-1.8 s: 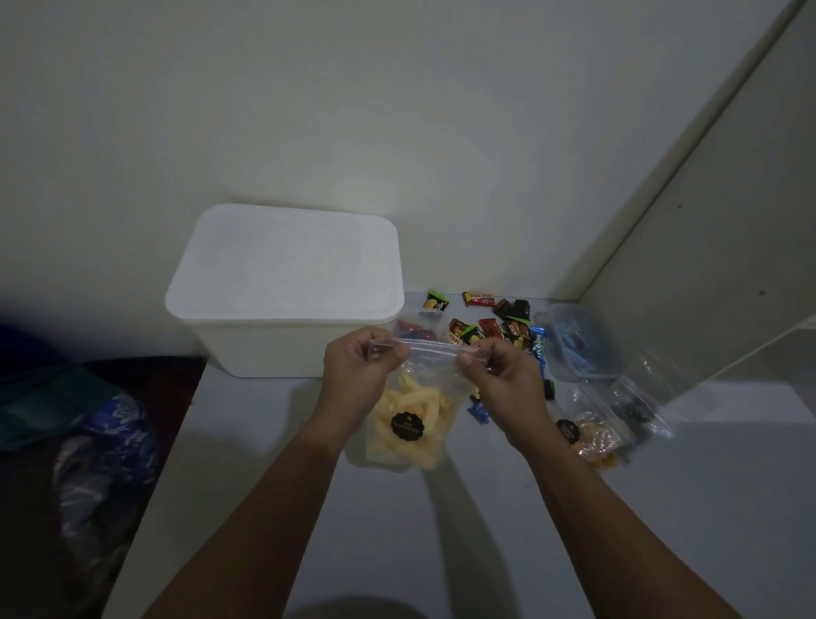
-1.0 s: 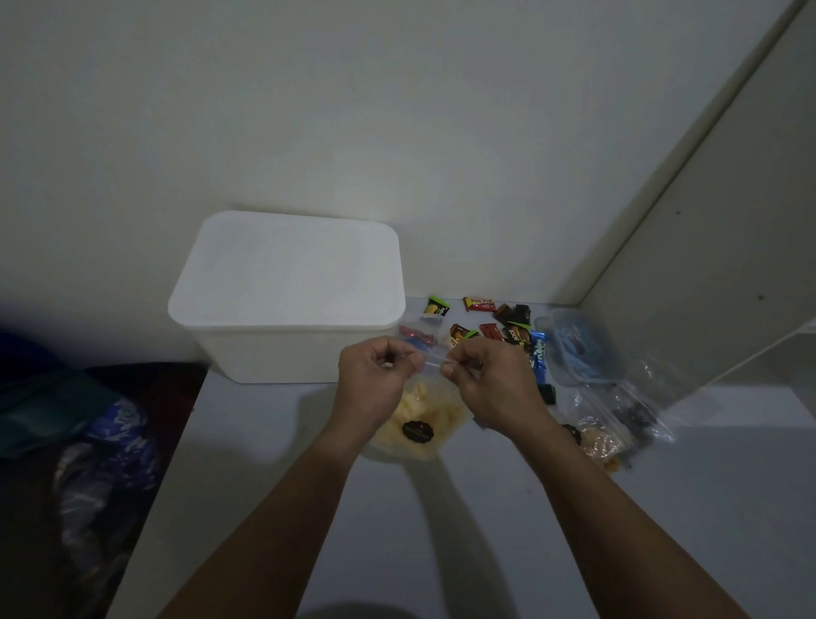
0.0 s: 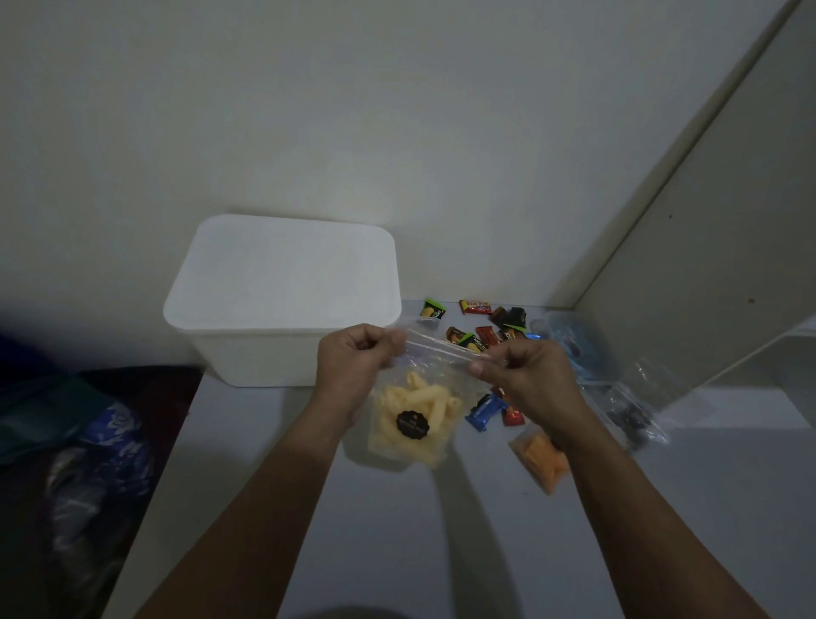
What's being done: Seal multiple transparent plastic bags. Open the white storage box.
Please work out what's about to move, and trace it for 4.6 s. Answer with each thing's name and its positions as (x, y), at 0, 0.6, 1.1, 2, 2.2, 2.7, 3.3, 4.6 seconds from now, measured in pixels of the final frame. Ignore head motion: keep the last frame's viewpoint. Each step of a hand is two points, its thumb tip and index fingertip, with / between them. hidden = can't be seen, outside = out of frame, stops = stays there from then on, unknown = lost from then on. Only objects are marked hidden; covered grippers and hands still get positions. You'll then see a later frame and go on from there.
clear bag of yellow snack sticks: (417, 406) (432, 382) (438, 388) (513, 466) (532, 467) stops
white storage box lid: (288, 274) (288, 274) (288, 274) (288, 274) (288, 274) (288, 274) (288, 274) (270, 332)
left hand: (405, 335)/(404, 341) (421, 335)/(423, 359) (421, 355)/(434, 370) (530, 415)/(526, 402) (567, 427)/(545, 394) (564, 401)/(552, 379) (384, 294)/(373, 285) (133, 274)/(147, 321)
right hand: (471, 366)/(473, 364) (466, 368)/(466, 358) (468, 373)/(460, 386) (571, 461)/(572, 457) (596, 454)/(597, 450) (641, 423)/(634, 410) (451, 311)/(449, 305) (370, 314)/(387, 324)

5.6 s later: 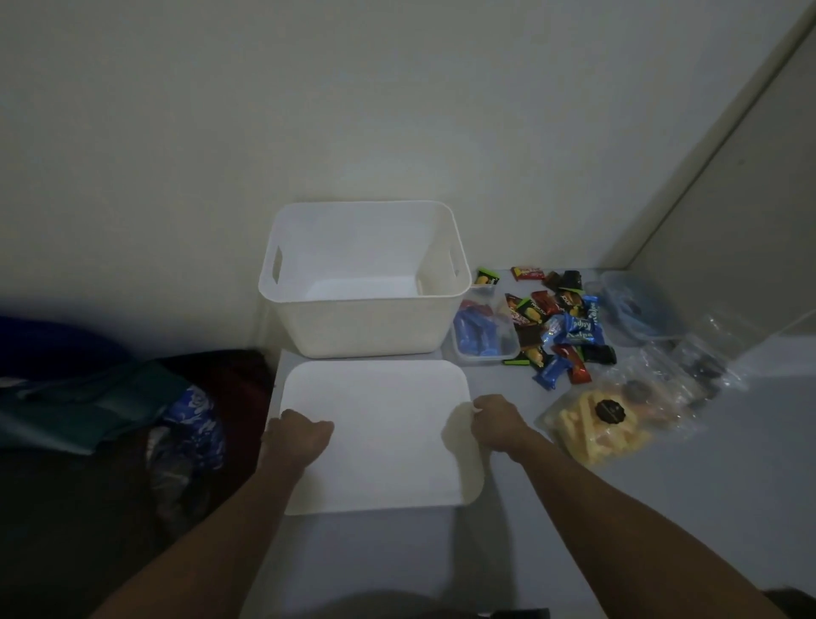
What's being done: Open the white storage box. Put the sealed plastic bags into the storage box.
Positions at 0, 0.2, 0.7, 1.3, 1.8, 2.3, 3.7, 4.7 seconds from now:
clear bag of yellow snack sticks: (609, 417) (609, 417) (609, 417) (600, 435) (591, 425) (504, 252) (423, 267) (414, 265)
clear bag of orange snacks: (650, 400) (650, 400) (650, 400) (644, 408) (616, 395) (560, 249) (438, 280) (438, 280)
left hand: (336, 423)/(301, 428) (383, 394)/(355, 383) (602, 373)/(589, 370) (616, 376)/(609, 358) (590, 383)/(596, 376) (482, 199)/(488, 201) (431, 254)/(422, 235) (700, 368)/(690, 324)
right hand: (478, 418)/(477, 412) (501, 397)/(494, 385) (672, 371)/(668, 369) (682, 393)/(689, 372) (665, 374)/(667, 371) (612, 197)/(607, 204) (504, 235)/(498, 231) (759, 360)/(786, 362)

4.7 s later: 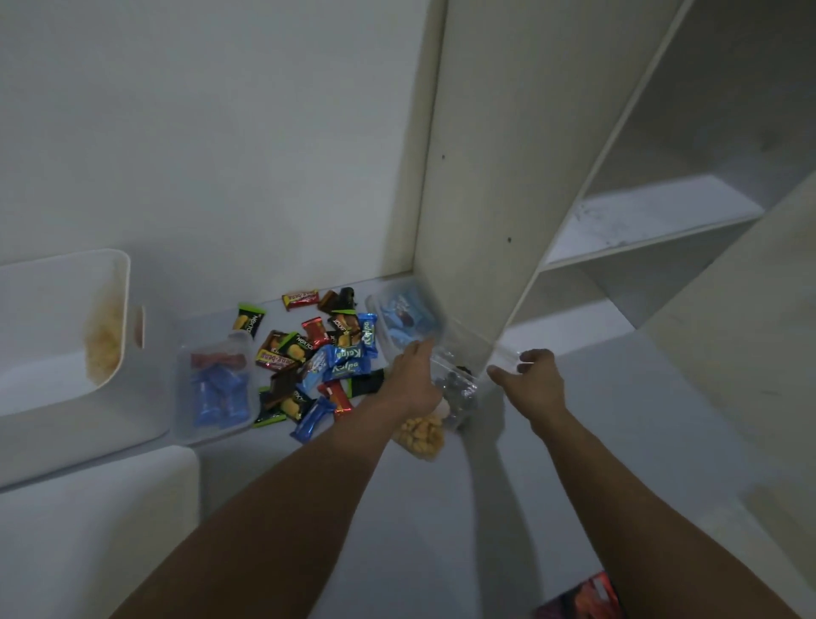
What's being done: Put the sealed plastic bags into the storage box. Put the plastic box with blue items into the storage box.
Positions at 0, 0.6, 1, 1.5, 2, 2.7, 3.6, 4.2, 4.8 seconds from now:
clear bag of small golden snacks: (421, 430) (393, 419) (262, 386) outside (53, 389) (83, 380) (109, 378) (99, 374) (88, 370)
clear bag of dark snacks: (459, 385) (448, 394) (300, 357) outside (48, 373) (65, 377) (82, 377) hidden hidden
left hand: (438, 391)/(432, 339) (376, 404)/(371, 404) (215, 344)/(208, 350) outside (3, 387)/(2, 389) (46, 380)/(59, 382) (82, 304)/(126, 350) (67, 224)/(63, 236) (359, 326)/(359, 332)
right hand: (489, 369)/(520, 361) (453, 361)/(453, 370) (323, 278)/(327, 280) outside (61, 340)/(84, 329) (76, 353)/(92, 348) (103, 322)/(106, 312) (287, 316)/(297, 323) (407, 343)/(422, 337)

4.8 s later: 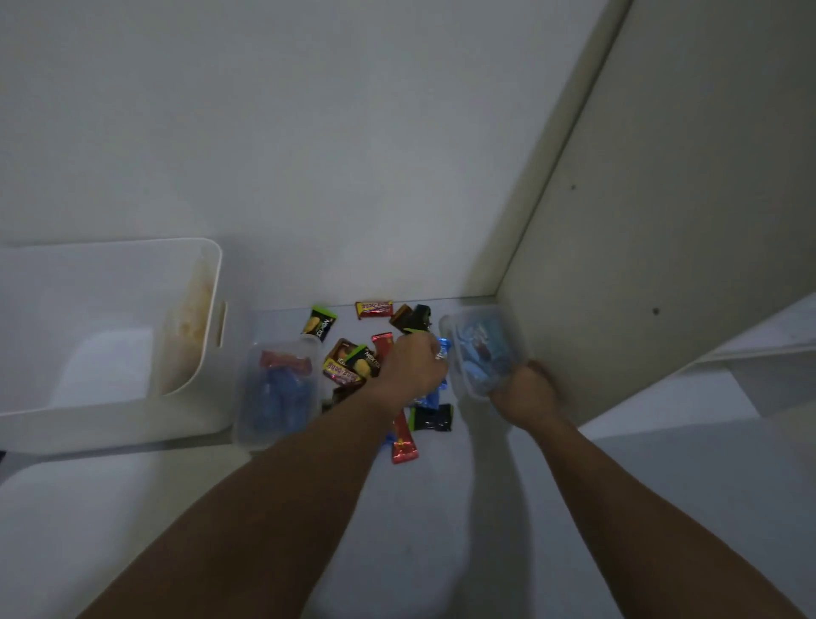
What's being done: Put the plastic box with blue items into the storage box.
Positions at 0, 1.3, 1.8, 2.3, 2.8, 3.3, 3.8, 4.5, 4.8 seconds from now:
clear tub of light blue packets: (481, 352) (296, 368) (285, 379) (312, 323) (90, 232) (66, 345) (82, 334) (85, 359) (73, 362)
clear tub of dark blue and red packets: (279, 394) (279, 394) (288, 428) (319, 384) (103, 299) (67, 389) (76, 387) hidden hidden
left hand: (441, 360)/(438, 366) (241, 406)/(250, 405) (234, 428)/(244, 426) (263, 362)/(275, 358) outside outside outside outside outside
right hand: (488, 387)/(504, 381) (335, 381)/(336, 373) (303, 402)/(303, 397) (327, 353)/(333, 347) (77, 263)/(111, 260) (69, 369)/(67, 369) (67, 381)/(94, 371) (79, 360)/(111, 362) (58, 359)/(97, 359)

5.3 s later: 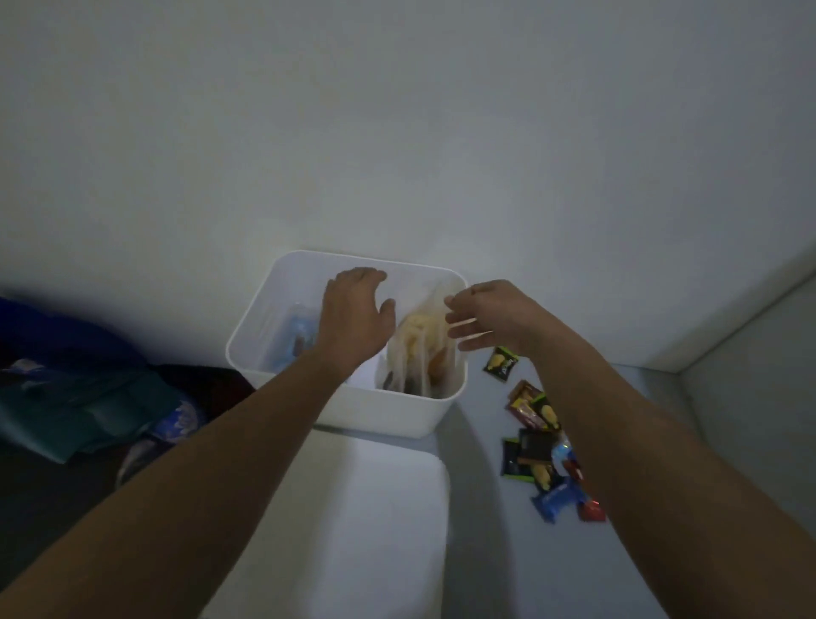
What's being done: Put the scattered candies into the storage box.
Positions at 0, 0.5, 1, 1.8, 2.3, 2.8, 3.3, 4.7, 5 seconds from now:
handful of blue, brown and green-black candies: (541, 472) (541, 472) (559, 481) (557, 463) (526, 330) (368, 330) (370, 367) hidden hidden
handful of blue Kalpa, red and black candies: (588, 500) (588, 500) (596, 473) (611, 453) (576, 306) (396, 295) (393, 365) stops
handful of light blue, green-black and brown candies: (537, 411) (537, 411) (537, 411) (537, 411) (537, 411) hidden hidden (552, 423) (558, 438)
handful of blue and green-black candies: (615, 420) (615, 420) (615, 420) (615, 420) (615, 420) hidden hidden (610, 434) (609, 437)
left hand: (389, 302)/(379, 278) (582, 433)/(568, 397) (579, 517)/(561, 439) (572, 495)/(563, 463) (534, 365)/(533, 340) (383, 348)/(371, 332) (387, 358)/(380, 340) (570, 465)/(556, 402) (560, 448)/(552, 424)
right hand: (445, 302)/(448, 313) (616, 420)/(622, 425) (592, 511)/(604, 425) (632, 468)/(613, 443) (583, 325)/(569, 294) (409, 312)/(400, 294) (403, 330)/(405, 311) (592, 452)/(595, 405) (610, 439)/(600, 412)

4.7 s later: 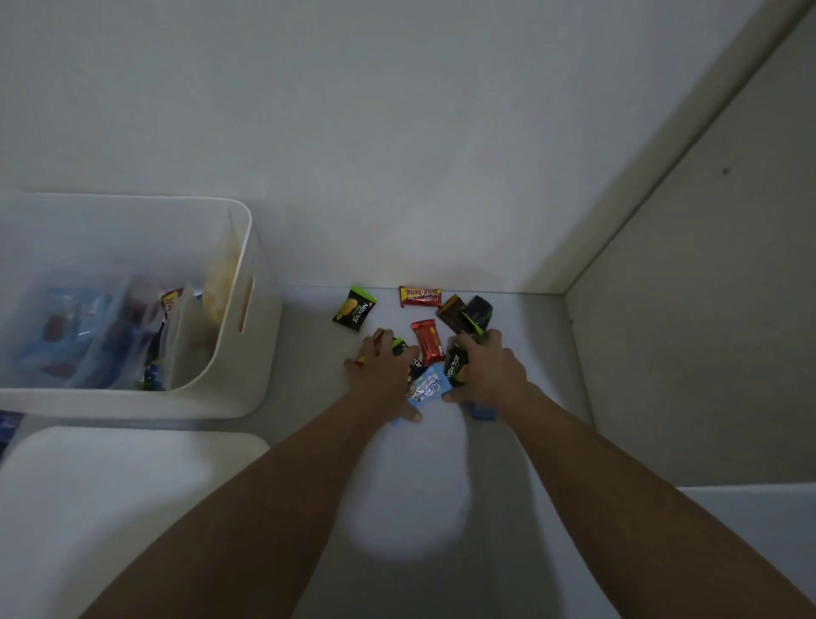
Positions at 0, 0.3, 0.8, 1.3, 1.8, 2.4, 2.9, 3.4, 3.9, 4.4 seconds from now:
handful of light blue, green-black and brown candies: (414, 370) (421, 386) (394, 357) (194, 255) (111, 307) (150, 334) stops
handful of blue and green-black candies: (467, 378) (466, 380) (461, 349) (210, 221) (89, 311) (97, 314) hidden hidden hidden hidden
green-black candy packet: (354, 308) (354, 308) (354, 308) (354, 308) (354, 308) (354, 308) (359, 297) (403, 298) hidden hidden
red and yellow candy bar: (421, 296) (421, 296) (421, 296) (421, 296) (421, 296) (421, 296) (421, 296) (430, 297) (431, 322) (381, 268)
handful of dark brown, black and red candies: (464, 315) (464, 315) (464, 315) (464, 315) (464, 315) (464, 315) (459, 310) (466, 319) (475, 341) (441, 325)
left hand: (420, 419)/(412, 348) (410, 402)/(405, 374) (385, 368)/(380, 338) (156, 291)/(154, 241) (79, 358)/(73, 307) (228, 263)/(220, 246) (385, 329)/(365, 295) (415, 328)/(415, 289) (430, 334)/(415, 335) (374, 272)/(359, 271)
right hand: (445, 401)/(455, 345) (466, 383)/(461, 352) (465, 360)/(457, 343) (233, 240)/(224, 218) (102, 280)/(104, 273) (336, 258)/(343, 252) (445, 332)/(474, 294) (460, 333)/(461, 319) (473, 355)/(476, 325) (423, 328)/(426, 302)

